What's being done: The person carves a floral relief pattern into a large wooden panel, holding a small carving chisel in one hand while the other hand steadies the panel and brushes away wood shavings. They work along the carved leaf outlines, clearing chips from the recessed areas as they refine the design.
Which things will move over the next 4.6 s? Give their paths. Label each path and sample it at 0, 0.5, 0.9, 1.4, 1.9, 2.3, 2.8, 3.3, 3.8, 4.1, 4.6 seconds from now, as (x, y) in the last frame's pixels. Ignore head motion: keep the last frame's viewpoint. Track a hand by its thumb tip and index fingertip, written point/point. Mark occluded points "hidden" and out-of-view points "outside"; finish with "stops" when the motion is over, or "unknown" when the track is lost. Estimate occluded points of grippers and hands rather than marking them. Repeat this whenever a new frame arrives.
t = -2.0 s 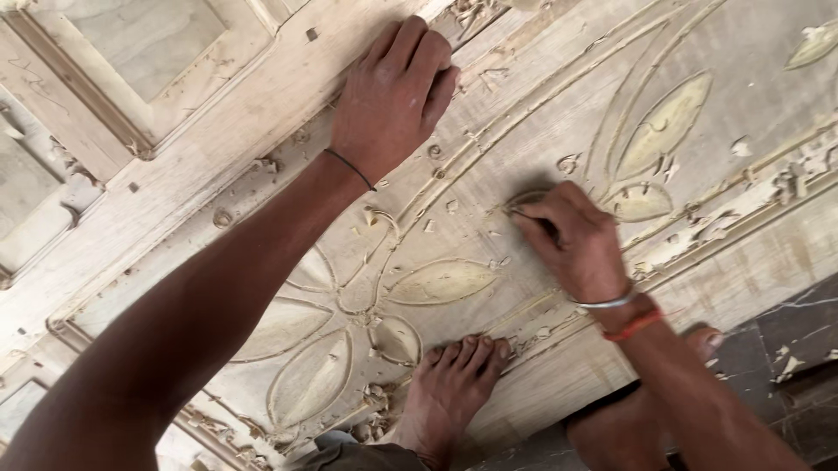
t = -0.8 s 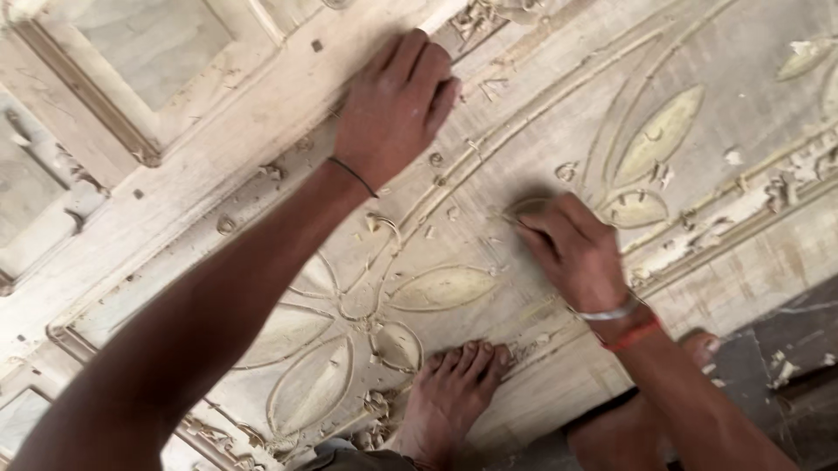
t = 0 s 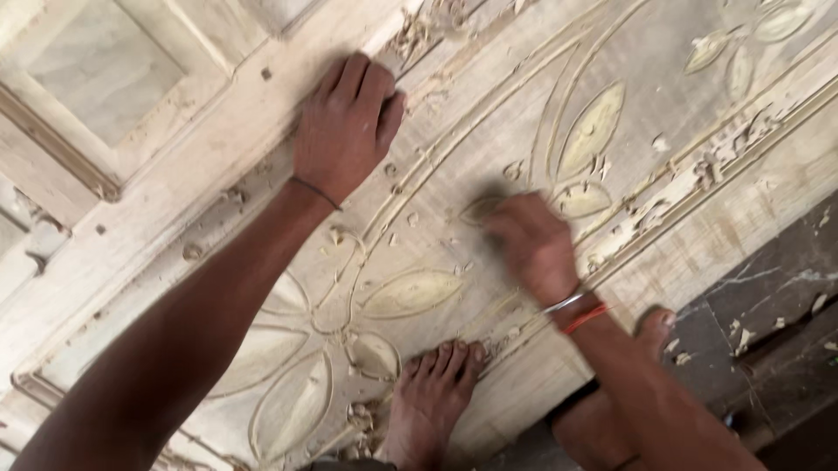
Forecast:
small folded piece of sandpaper: (482, 222) (515, 210) (517, 215) (560, 200) (602, 185) (602, 193) (601, 202) (600, 211) (573, 188) (557, 196) (552, 200)
left hand: (398, 94)/(381, 95) (397, 94)/(377, 96) (399, 96)/(379, 98) (397, 97)/(379, 95) (392, 96)/(377, 95) (413, 99)/(403, 81) (418, 90)/(405, 80) (397, 95)/(381, 91) (473, 372)/(470, 355) (473, 395)/(470, 374) (464, 405)/(463, 380)
right hand: (500, 221)/(496, 220) (532, 224)/(519, 213) (524, 223)/(512, 216) (522, 209)/(511, 211) (606, 188)/(610, 186) (565, 191)/(568, 189) (532, 133)/(537, 132) (603, 219)/(604, 211) (594, 206)/(587, 189) (584, 212)/(574, 189) (569, 205)/(563, 192)

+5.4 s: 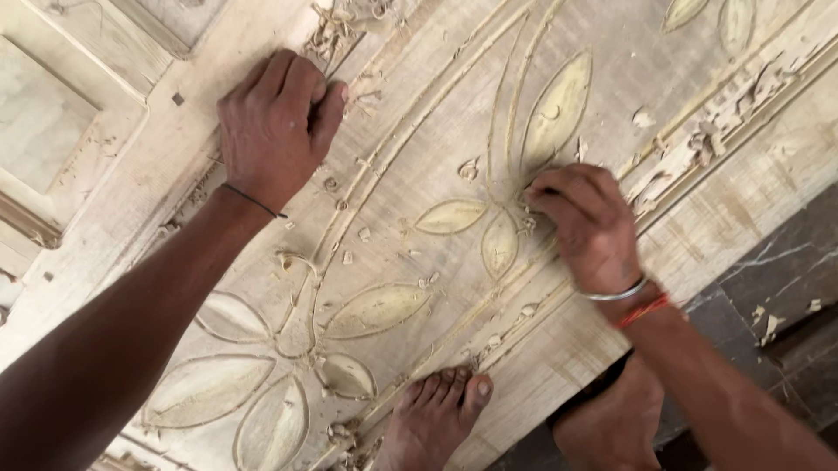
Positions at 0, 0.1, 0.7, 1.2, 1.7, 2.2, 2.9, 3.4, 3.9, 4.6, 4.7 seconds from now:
small folded piece of sandpaper: (528, 196) (546, 172) (524, 199) (524, 199) (544, 175) (565, 165) (581, 181) (577, 177) (568, 171) (593, 197) (604, 199)
right hand: (554, 185)/(539, 185) (562, 182)/(541, 182) (558, 194)/(537, 192) (551, 191)/(533, 189) (561, 201)/(546, 183) (592, 188)/(571, 169) (597, 202)/(576, 182) (587, 192)/(571, 172) (591, 195)/(578, 174) (603, 205)/(600, 190) (609, 201)/(609, 188)

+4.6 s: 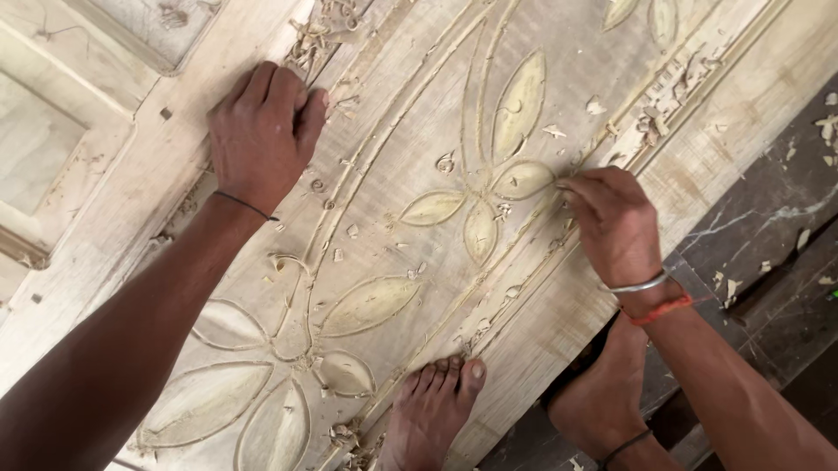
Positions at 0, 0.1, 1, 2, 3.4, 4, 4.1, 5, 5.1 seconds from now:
small folded piece of sandpaper: (560, 186) (571, 187) (547, 196) (545, 178) (543, 172) (542, 176) (542, 172) (501, 185) (485, 177)
left hand: (462, 387)/(462, 362) (465, 386)/(462, 362) (461, 427)/(467, 391) (413, 189)/(379, 156) (406, 184)/(377, 153) stops
right hand: (571, 193)/(567, 178) (576, 189)/(574, 176) (562, 203)/(557, 190) (544, 182)/(544, 172) (545, 180)/(551, 174) (538, 184)/(538, 176) (540, 181)/(540, 175) (500, 185)/(510, 182) (497, 184)/(507, 179)

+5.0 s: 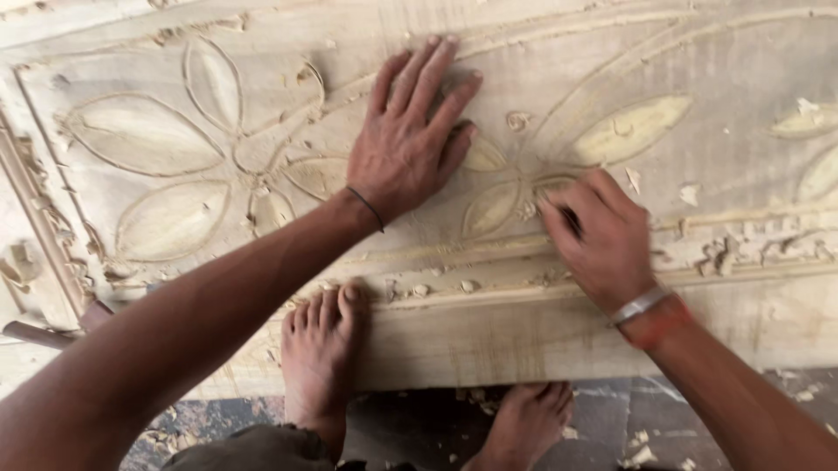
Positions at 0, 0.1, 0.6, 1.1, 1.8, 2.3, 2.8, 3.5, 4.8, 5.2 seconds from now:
small folded piece of sandpaper: (543, 198) (536, 178) (559, 196) (545, 186) (579, 206) (583, 197) (587, 188) (544, 246) hidden hidden
left hand: (469, 125)/(469, 75) (469, 124)/(469, 74) (470, 122)/(470, 72) (469, 125)/(468, 76) (467, 124)/(466, 74) (463, 122)/(462, 73) (458, 120)/(460, 71) (517, 239)/(520, 224) (557, 169)/(543, 162) (561, 174)/(546, 177)
right hand: (542, 197)/(553, 201) (541, 193)/(553, 196) (557, 192)/(566, 196) (545, 192)/(565, 195) (565, 212)/(566, 205) (561, 205)/(569, 209) (586, 208)/(585, 214) (565, 247)/(562, 232) (779, 310)/(774, 304) (713, 319)/(719, 312)

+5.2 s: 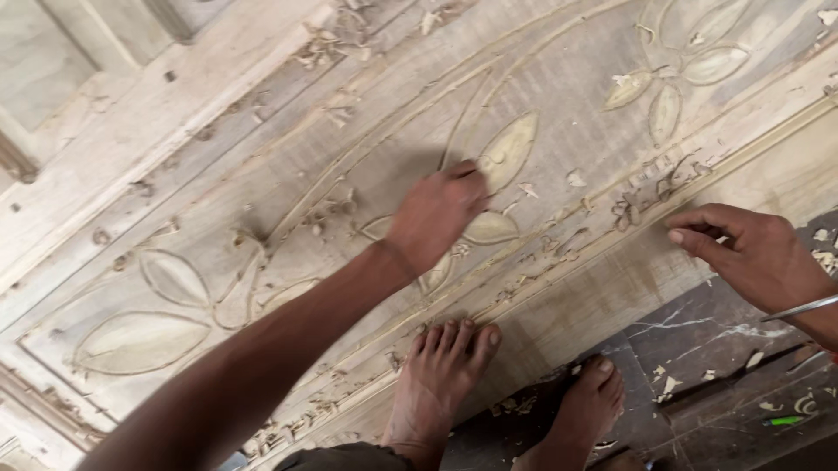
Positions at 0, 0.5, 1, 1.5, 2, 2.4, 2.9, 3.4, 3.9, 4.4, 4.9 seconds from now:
left hand: (483, 193)/(473, 201) (482, 201)/(473, 201) (485, 195)/(475, 199) (494, 188)/(482, 192) (489, 189)/(476, 197) (485, 188)/(477, 201) (504, 172)/(501, 182) (515, 170)/(507, 175) (513, 161)/(502, 165) (513, 137)/(507, 143) (510, 126)/(501, 135)
right hand: (668, 243)/(672, 232) (656, 253)/(670, 247) (659, 249)/(669, 244) (658, 249)/(668, 245) (658, 246)/(667, 242) (658, 245)/(670, 244) (651, 245)/(663, 242) (662, 233)/(670, 227) (676, 134)/(684, 140) (663, 137)/(671, 142) (661, 139)/(670, 138)

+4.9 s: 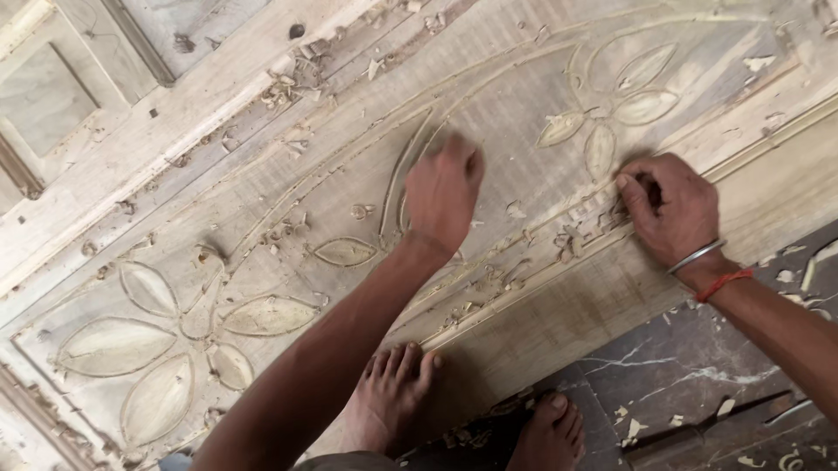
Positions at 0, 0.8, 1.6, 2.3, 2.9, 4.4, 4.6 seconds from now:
left hand: (473, 161)/(465, 169) (467, 164)/(461, 176) (461, 186)/(451, 192) (455, 198)/(441, 206) (443, 212)/(427, 218) (432, 223)/(420, 218) (433, 223)/(423, 216)

